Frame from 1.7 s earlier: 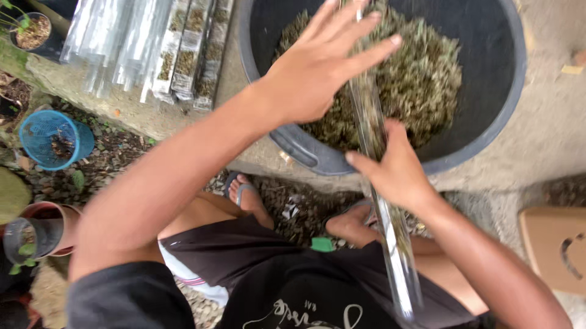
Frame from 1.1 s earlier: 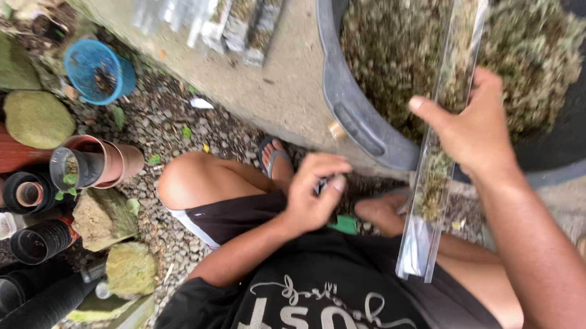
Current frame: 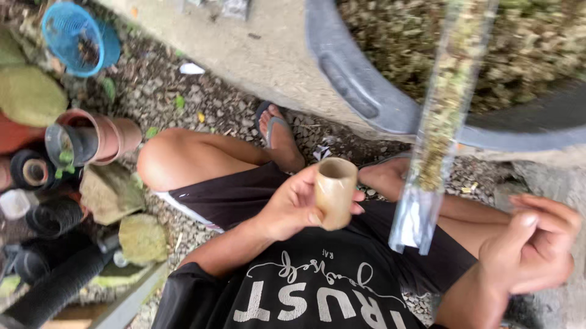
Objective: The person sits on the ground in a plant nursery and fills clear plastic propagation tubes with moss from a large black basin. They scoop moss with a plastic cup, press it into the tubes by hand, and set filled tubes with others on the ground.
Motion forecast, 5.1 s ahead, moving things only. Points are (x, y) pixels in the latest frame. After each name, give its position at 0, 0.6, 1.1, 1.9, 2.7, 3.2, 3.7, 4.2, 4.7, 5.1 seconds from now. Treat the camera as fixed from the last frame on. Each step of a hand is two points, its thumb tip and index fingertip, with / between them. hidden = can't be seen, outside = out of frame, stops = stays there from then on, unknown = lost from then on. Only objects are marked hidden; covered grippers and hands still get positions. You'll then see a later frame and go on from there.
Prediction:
roll of clear plastic wrap on cardboard core: (335, 193) (454, 255) (467, 250) (474, 280) (473, 212) (459, 213) (438, 228) (436, 244) (426, 219) (422, 217)
left hand: (315, 214)/(345, 174) (403, 266)/(420, 226) (422, 247)/(433, 237) (397, 265)/(403, 243) (379, 180)/(382, 173) (384, 184)/(387, 180) (372, 195)/(374, 195) (349, 201)/(349, 198) (366, 195)/(368, 188) (351, 195)/(353, 175)
right hand: (509, 207)/(508, 210) (434, 278)/(486, 215) (433, 257)/(511, 225) (435, 304)/(463, 240) (478, 215)/(481, 173) (475, 212)/(471, 175) (456, 227)/(444, 192) (458, 244)/(439, 203) (450, 219)/(428, 177) (443, 218)/(426, 175)

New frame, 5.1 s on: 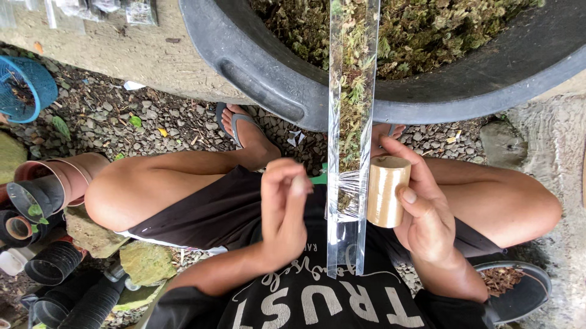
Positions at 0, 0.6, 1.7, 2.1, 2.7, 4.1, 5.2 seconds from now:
roll of clear plastic wrap on cardboard core: (387, 191) (388, 194) (320, 178) (308, 195) (338, 200) (399, 196) (388, 189)
left hand: (310, 183)/(305, 162) (330, 206)/(331, 175) (334, 195)/(332, 160) (323, 227)/(289, 159) (306, 204)/(304, 155) (339, 197)/(354, 175) (354, 185)/(360, 172)
right hand: (407, 189)/(388, 141) (388, 195)/(387, 145) (376, 195)/(364, 168) (361, 202)/(361, 170) (344, 237)/(376, 163) (386, 207)/(404, 161) (377, 197)/(386, 160)

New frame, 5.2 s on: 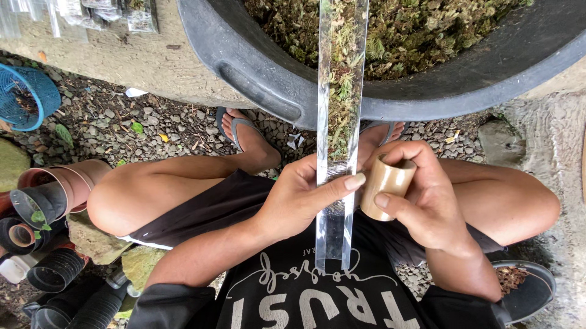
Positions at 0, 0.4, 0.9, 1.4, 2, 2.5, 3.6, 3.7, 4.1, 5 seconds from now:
clear plastic tube filled with moss: (339, 123) (338, 126) (345, 120) (334, 118) (334, 120) (334, 125) (340, 121) (340, 117) (337, 98) (345, 79)
roll of clear plastic wrap on cardboard core: (387, 187) (390, 187) (402, 177) (500, 110) hidden hidden hidden hidden hidden (489, 54)
left hand: (353, 184)/(360, 171) (358, 187)/(358, 173) (364, 188)/(360, 175) (358, 187)/(354, 170) (359, 182)/(356, 162) (331, 162)/(349, 148) (338, 225)/(351, 187) (338, 229)/(347, 181) (287, 123)/(301, 108) (329, 142)/(351, 134)
right hand: (377, 196)/(385, 159) (373, 188)/(387, 166) (381, 172)/(409, 165) (479, 98)/(508, 96) (494, 91)/(518, 75) (350, 286)/(379, 175) (346, 231)/(364, 172) (346, 235)/(363, 174) (420, 160)/(426, 113) (400, 51)/(386, 49)

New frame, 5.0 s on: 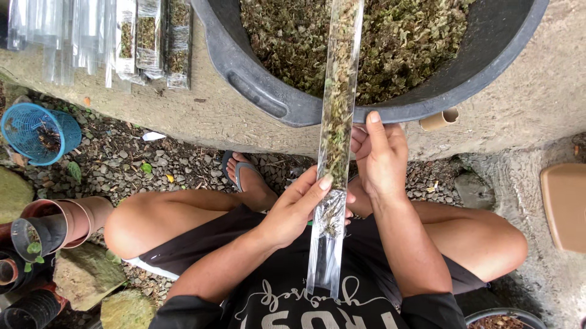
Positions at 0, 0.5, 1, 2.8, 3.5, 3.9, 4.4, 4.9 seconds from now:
clear plastic tube filled with moss: (336, 133) (332, 105) (342, 101) (339, 124) (339, 124) (339, 124) (335, 123) (345, 79)
left hand: (324, 179)/(342, 175) (322, 156)/(339, 153) (327, 149)/(346, 145) (78, 265)/(81, 227) (294, 173)/(313, 184) (295, 174)/(324, 181) (319, 167)/(344, 162) (333, 139)/(357, 139)
right hand: (376, 115)/(366, 113) (353, 214)/(325, 207) (350, 215)/(329, 216) (338, 182)/(344, 178) (297, 205)/(301, 199) (303, 198)/(308, 193) (309, 182)/(312, 177) (361, 218)/(336, 200)

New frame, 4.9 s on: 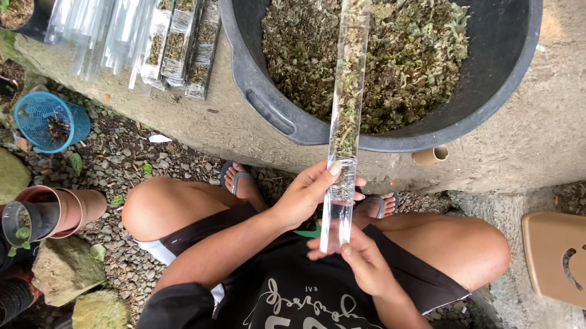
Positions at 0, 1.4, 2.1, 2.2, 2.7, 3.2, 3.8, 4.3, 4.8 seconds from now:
clear plastic tube filled with moss: (348, 114) (386, 81) (359, 112) (358, 114) (368, 92) stops
roll of clear plastic wrap on cardboard core: (429, 155) hidden hidden hidden hidden (508, 190) (407, 149) (419, 139) (398, 118)
left hand: (332, 166)/(354, 168) (374, 105)/(364, 96) (352, 121)/(347, 87) (351, 123)/(345, 84) (311, 127)/(309, 124) (319, 136)/(319, 132) (368, 144)/(380, 94) (353, 116)/(351, 112) (365, 126)/(374, 108)
right hand: (350, 243)/(328, 223) (393, 106)/(398, 95) (362, 116)/(368, 83) (370, 117)/(383, 81) (435, 192)/(445, 179) (479, 193)/(489, 175) (396, 169)/(429, 147) (402, 146)/(433, 113) (388, 141)/(408, 83)

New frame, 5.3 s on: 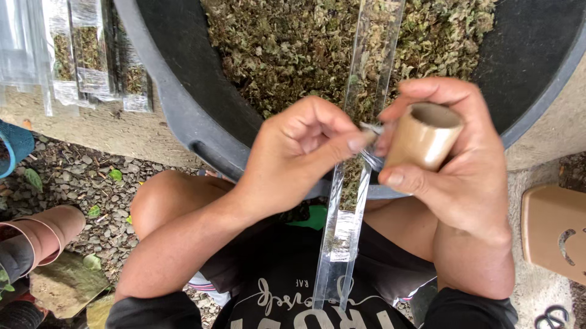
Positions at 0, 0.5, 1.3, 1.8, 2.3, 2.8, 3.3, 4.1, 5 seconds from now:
clear plastic tube filled with moss: (366, 105) (366, 105) (366, 105) (366, 105) (366, 105) (366, 105) (361, 123) (363, 112) (360, 94)
roll of clear plastic wrap on cardboard core: (421, 144) (425, 151) (415, 153) (411, 150) (389, 134) (390, 128) (380, 120) hidden (318, 86)
left hand: (352, 139)/(348, 134) (371, 170)/(362, 135) (329, 140)/(311, 136) (321, 137)/(309, 131) (327, 130)/(325, 117) (327, 116)/(322, 111) (337, 126)/(340, 94) (346, 124)/(348, 59) (344, 101)/(312, 45)
right hand: (392, 166)/(413, 88) (397, 157)/(416, 95) (398, 146)/(414, 96) (399, 141)/(410, 93) (387, 128)/(394, 87) (387, 118)/(392, 84) (382, 111)/(386, 84) (360, 107)/(349, 84) (369, 93)/(366, 65)

